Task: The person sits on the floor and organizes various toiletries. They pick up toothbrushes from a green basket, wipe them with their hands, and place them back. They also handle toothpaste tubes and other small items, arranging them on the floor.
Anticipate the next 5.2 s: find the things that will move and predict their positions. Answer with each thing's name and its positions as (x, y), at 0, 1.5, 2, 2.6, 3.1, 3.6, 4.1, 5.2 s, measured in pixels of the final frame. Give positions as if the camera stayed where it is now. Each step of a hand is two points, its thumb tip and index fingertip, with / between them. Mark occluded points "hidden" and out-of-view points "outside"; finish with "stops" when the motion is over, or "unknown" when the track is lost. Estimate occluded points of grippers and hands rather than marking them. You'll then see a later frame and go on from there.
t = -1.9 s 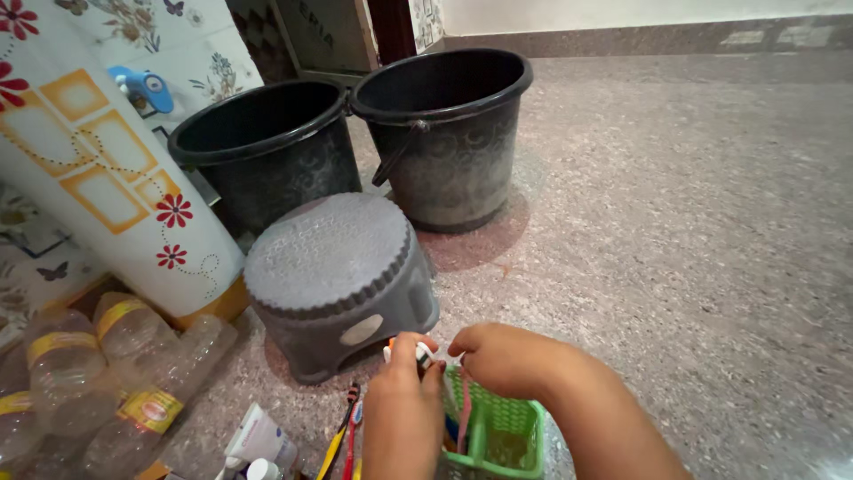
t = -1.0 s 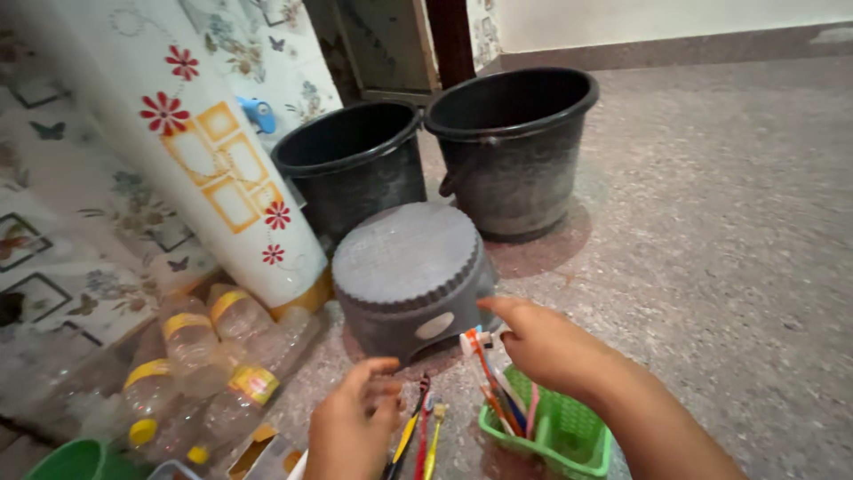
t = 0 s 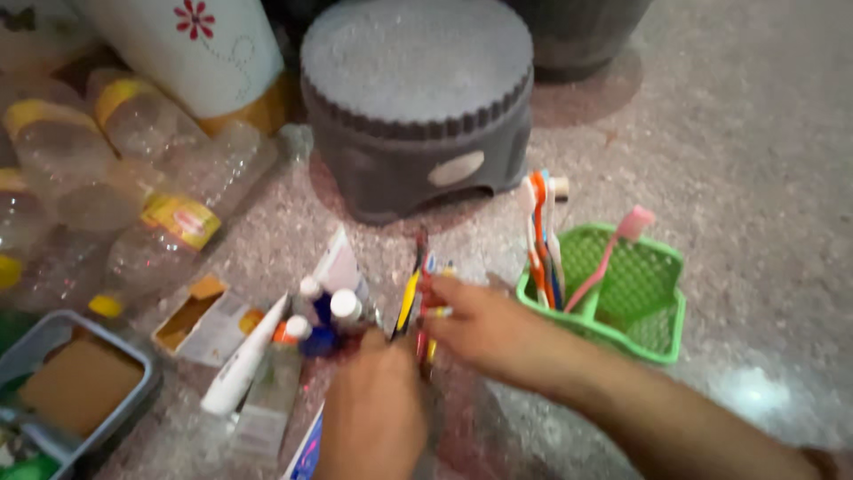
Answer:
yellow and black toothbrush: (407, 301) (360, 280) (423, 315) (375, 277) (382, 275) (385, 284) (389, 280) (380, 276)
left hand: (410, 373)/(411, 360) (289, 232)/(294, 252) (364, 263)/(367, 289) (348, 244)/(357, 260) (361, 257)/(372, 268) (361, 257)/(377, 266) (349, 258)/(377, 249) (351, 258)/(364, 236)
right hand: (428, 325)/(416, 299) (402, 306)/(407, 346) (404, 293)/(402, 329) (387, 290)/(384, 333) (394, 278)/(389, 323) (393, 288)/(400, 336) (388, 295)/(375, 319) (392, 282)/(385, 319)

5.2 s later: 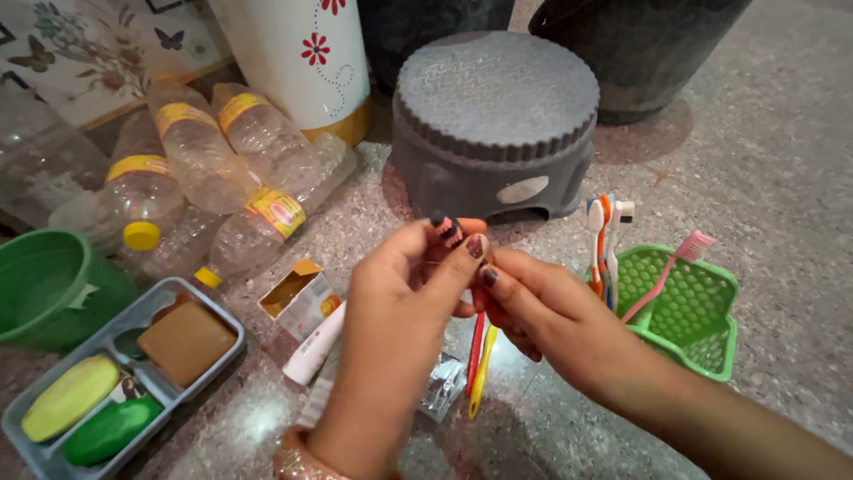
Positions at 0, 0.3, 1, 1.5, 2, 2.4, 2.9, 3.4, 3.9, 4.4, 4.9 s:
yellow and black toothbrush: (482, 271) (448, 255) (462, 263) (480, 237) (515, 235) (521, 243) (527, 226) hidden (419, 150) (620, 138) outside
left hand: (470, 250)/(477, 235) (366, 202)/(355, 157) (427, 232)/(418, 204) (382, 209)/(381, 174) (425, 204)/(383, 121) (352, 184)/(322, 101) (312, 168)/(292, 138) (429, 206)/(420, 178) (341, 169)/(319, 146) (418, 206)/(412, 186) (666, 196)/(673, 157)
right hand: (493, 276)/(480, 309) (476, 292)/(471, 328) (490, 277)/(463, 296) (487, 277)/(489, 314) (487, 275)/(479, 317) (480, 285)/(486, 333) (475, 292)/(480, 314) (484, 303)/(476, 195) (500, 304)/(498, 222) (805, 102)/(761, 59) (747, 208)/(720, 191)

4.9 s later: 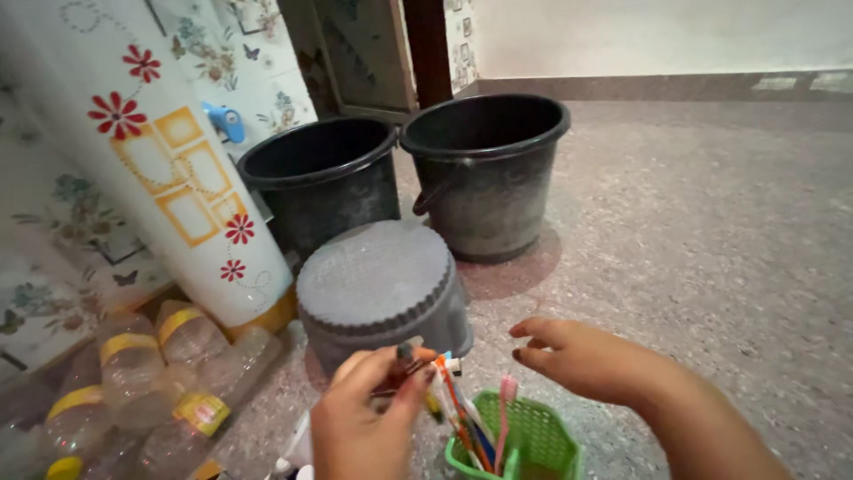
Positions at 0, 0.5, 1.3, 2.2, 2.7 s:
yellow and black toothbrush: (422, 384) (502, 417) (465, 428) (460, 424) hidden
left hand: (420, 380)/(418, 350) (477, 416)/(469, 394) (459, 415)/(461, 375) (403, 431)/(389, 392) (391, 472)/(385, 458)
right hand: (518, 359)/(515, 339) (506, 381)/(493, 368) (498, 396)/(490, 389) (420, 356)/(399, 304) (348, 439)/(333, 398)

